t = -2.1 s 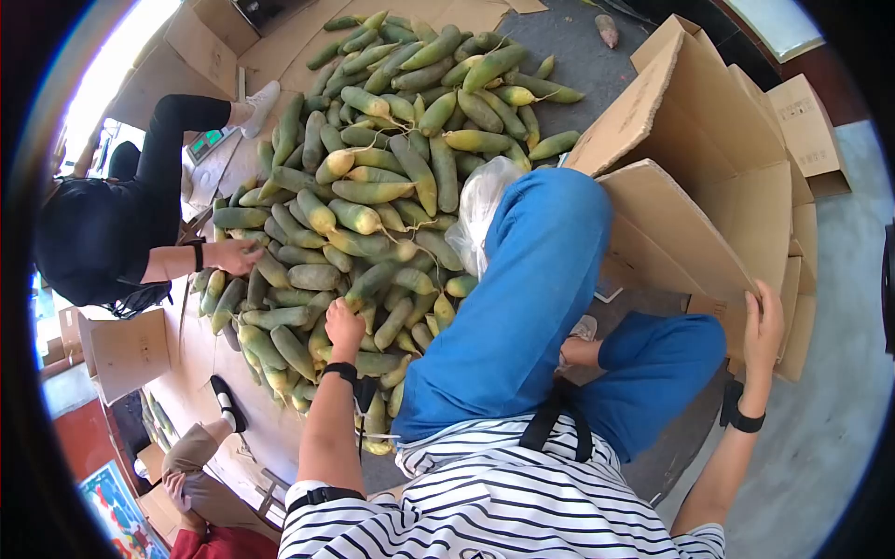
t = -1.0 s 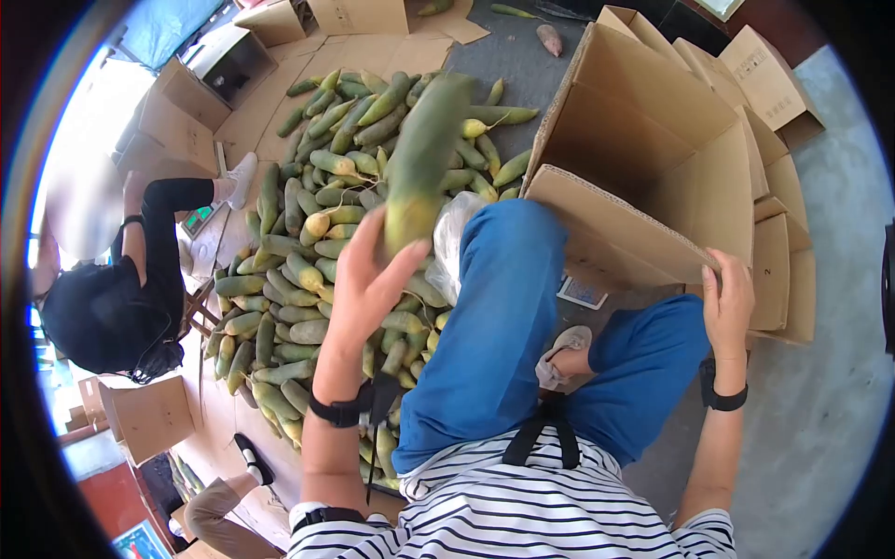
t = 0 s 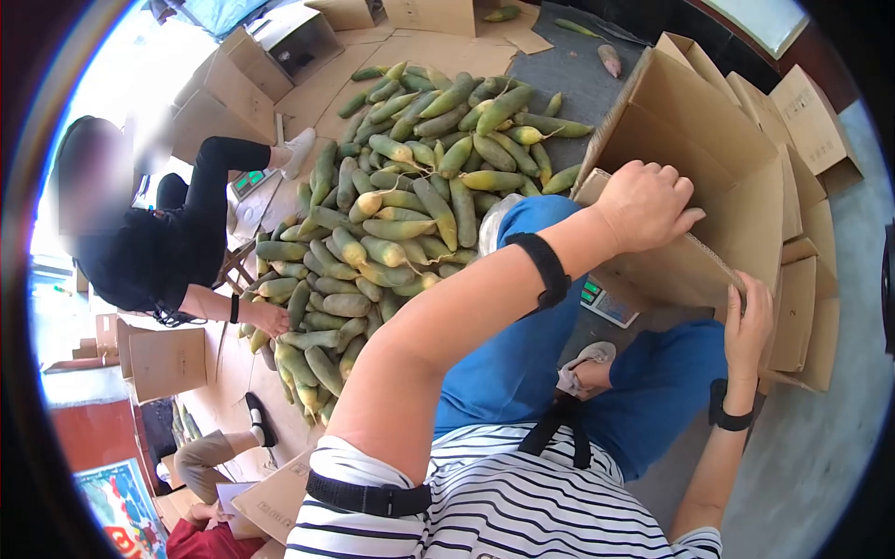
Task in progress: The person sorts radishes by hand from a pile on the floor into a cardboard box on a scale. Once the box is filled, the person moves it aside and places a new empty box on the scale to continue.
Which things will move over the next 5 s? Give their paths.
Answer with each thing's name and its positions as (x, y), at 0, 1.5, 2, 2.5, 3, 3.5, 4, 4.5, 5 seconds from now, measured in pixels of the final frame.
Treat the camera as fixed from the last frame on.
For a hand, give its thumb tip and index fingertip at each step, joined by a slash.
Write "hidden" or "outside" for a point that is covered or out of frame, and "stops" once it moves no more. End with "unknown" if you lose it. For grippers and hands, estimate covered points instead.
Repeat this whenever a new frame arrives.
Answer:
left hand: (689, 212)/(668, 196) (667, 255)/(696, 219) stops
right hand: (736, 286)/(740, 275) outside outside outside/(427, 557) outside outside/(412, 549) outside outside (567, 471)/(634, 368)

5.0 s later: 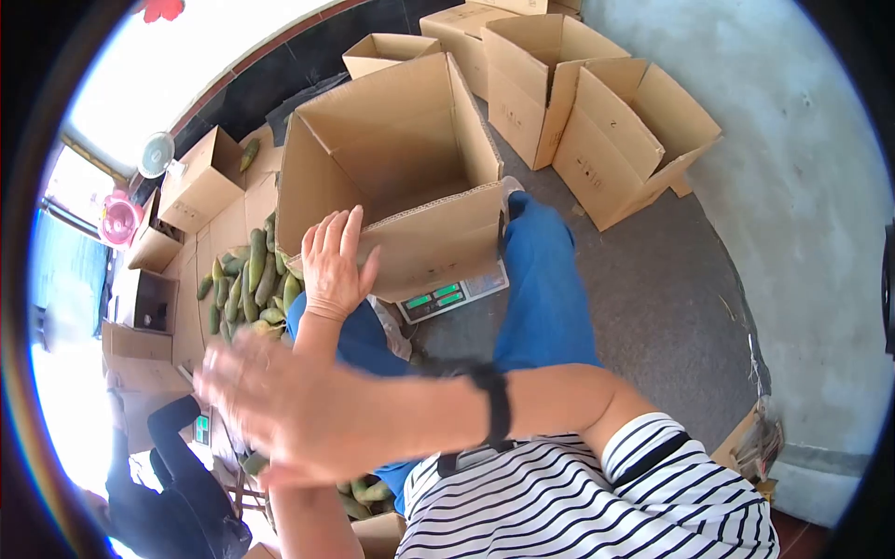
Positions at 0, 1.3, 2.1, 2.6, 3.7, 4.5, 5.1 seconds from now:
green radish: hidden (358, 373) (297, 359) (182, 220) hidden hidden hidden
green radish with pale end: hidden hidden hidden hidden hidden (293, 405) (192, 264)
left hand: (372, 250)/(355, 207) (339, 381)/(332, 376) (263, 361)/(274, 362) (94, 206)/(124, 173) (284, 352)/(282, 354) (303, 404)/(306, 411) (150, 283)/(171, 272)
right hand: (262, 472)/(220, 410) (524, 271)/(519, 227) (524, 272)/(522, 228) (534, 272)/(536, 232) (530, 271)/(530, 231) (515, 269)/(512, 227) (524, 273)/(526, 233)

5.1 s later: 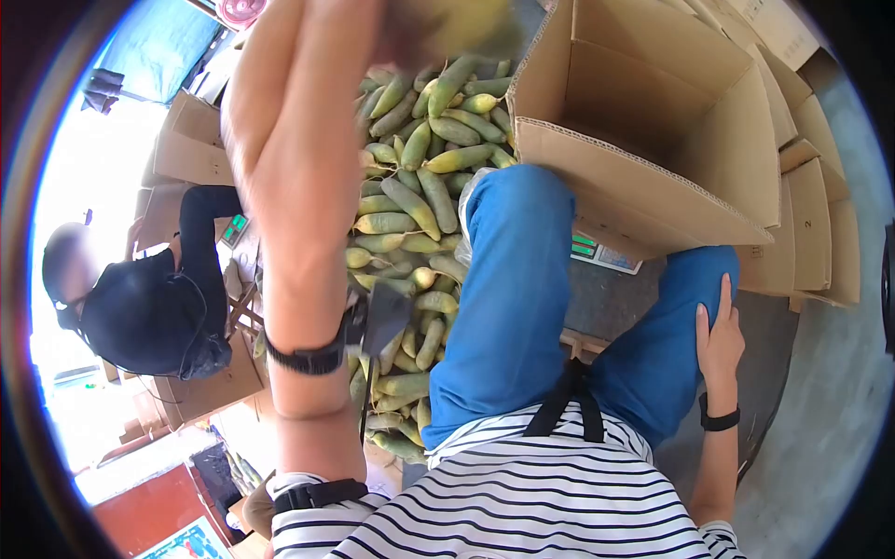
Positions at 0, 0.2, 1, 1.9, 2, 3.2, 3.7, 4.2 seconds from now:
green radish with pale end: (464, 28) (653, 87) hidden hidden hidden hidden hidden hidden
dark green radish: hidden hidden (360, 292) (356, 287) (342, 274) hidden hidden hidden
green radish: hidden hidden hidden hidden hidden (361, 331) (357, 334) (372, 303)
left hand: outside/(383, 16) (660, 0)/(659, 30) (345, 162)/(344, 160) (374, 304)/(357, 299) (366, 289)/(357, 281) (361, 233)/(354, 228) (372, 349)/(352, 349) (391, 321)/(378, 317)

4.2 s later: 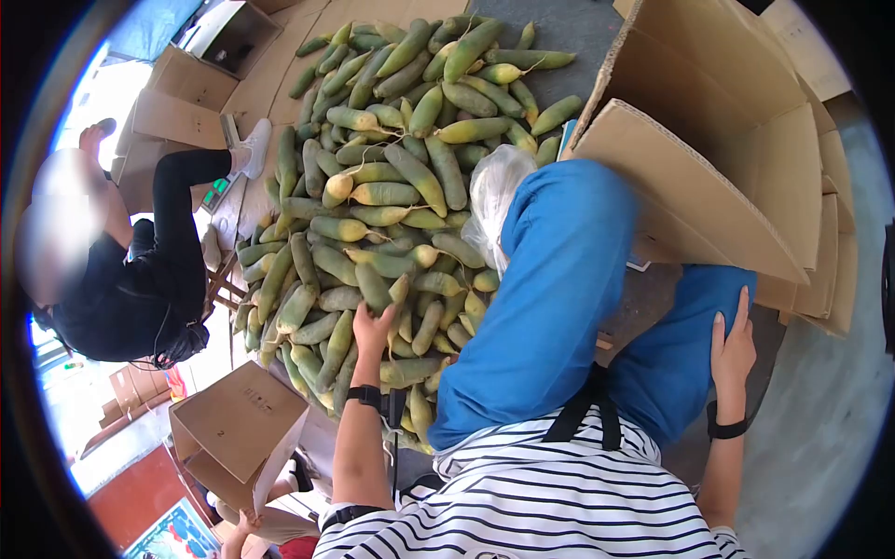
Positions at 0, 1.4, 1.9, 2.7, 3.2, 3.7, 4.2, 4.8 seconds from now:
yellowish green radish: (397, 298) (398, 297) (404, 276) hidden hidden hidden hidden hidden
left hand: (393, 306)/(377, 301) (399, 322)/(381, 307) (418, 297)/(395, 280) (736, 178)/(714, 122) (738, 208)/(716, 182) (730, 241)/(753, 199) (621, 265)/(645, 218) unknown
right hand: (723, 315)/(748, 287) (722, 316)/(747, 286) (723, 321)/(751, 292) (726, 329)/(756, 303) (726, 330)/(757, 305) (729, 338)/(755, 315) (686, 370)/(699, 347) (720, 367)/(704, 346)

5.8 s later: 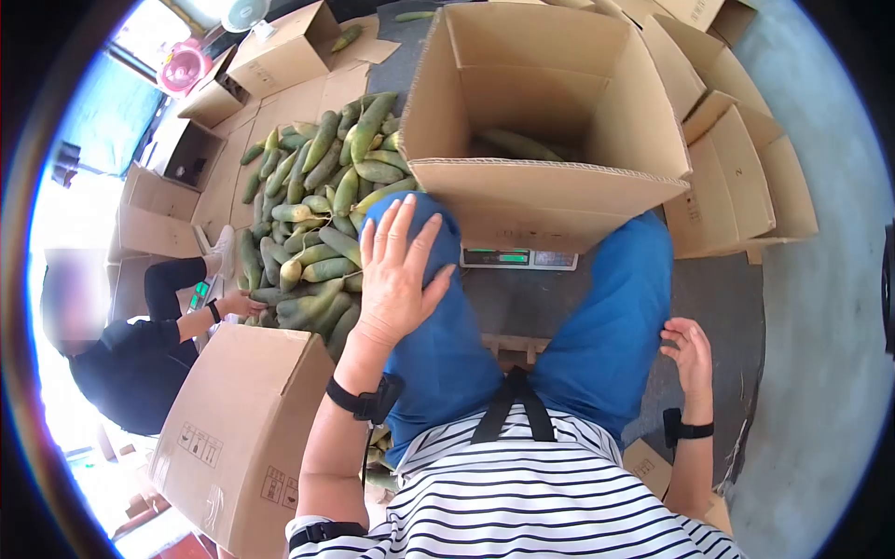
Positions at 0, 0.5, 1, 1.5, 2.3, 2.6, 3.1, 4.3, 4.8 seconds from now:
green radish: hidden hidden (384, 300) (384, 300) (362, 260) (338, 98) hidden hidden hidden
thick green radish: hidden hidden (393, 302) (393, 302) (393, 302) (393, 302) (393, 302) (332, 19) hidden
left hand: (442, 268)/(435, 217) (443, 274)/(435, 222) (345, 317)/(330, 304) (385, 343)/(373, 337) (359, 288)/(362, 286) (328, 144)/(310, 112) (383, 291)/(375, 292) (360, 76)/(304, 49) (339, 289)/(327, 279)
right hand: (691, 328)/(673, 320) (651, 315)/(645, 313) (646, 302)/(643, 311) (641, 292)/(646, 309) stops

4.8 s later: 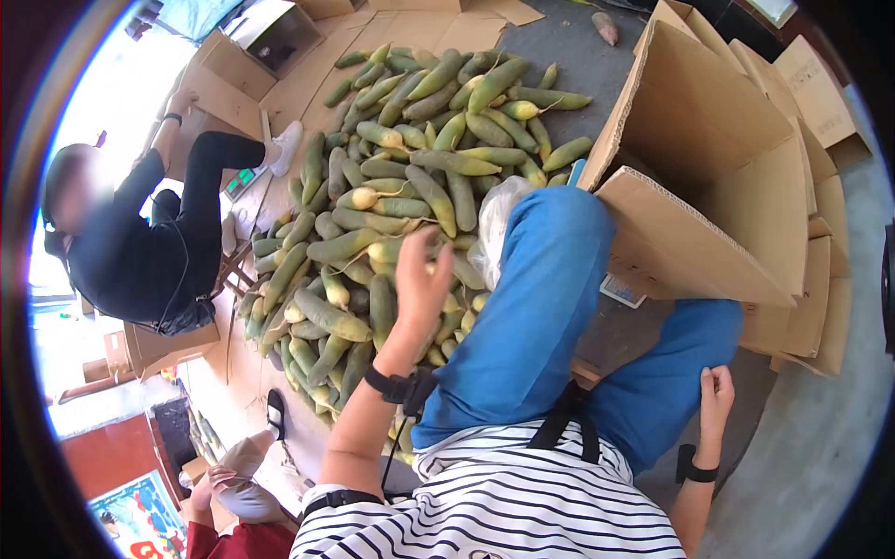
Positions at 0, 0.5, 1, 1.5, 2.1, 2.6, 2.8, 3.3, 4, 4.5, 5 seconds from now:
long pale green radish: (333, 316) (329, 314) (363, 325) (516, 97) (696, 212) hidden hidden hidden hidden hidden hidden
dark green radish with yellow tip: (382, 310) (382, 310) (382, 310) (382, 310) (382, 310) (382, 310) (380, 299) (404, 295) (696, 172) (725, 201) (725, 201)
left hand: (445, 249)/(435, 232) (354, 315)/(348, 330) (350, 320)/(366, 326) (487, 188)/(477, 152) (596, 65)/(578, 43) (383, 319)/(364, 316) (393, 321)/(368, 315) (420, 304)/(404, 297) (705, 163)/(711, 107) (515, 250)/(511, 220) (512, 243)/(508, 216)

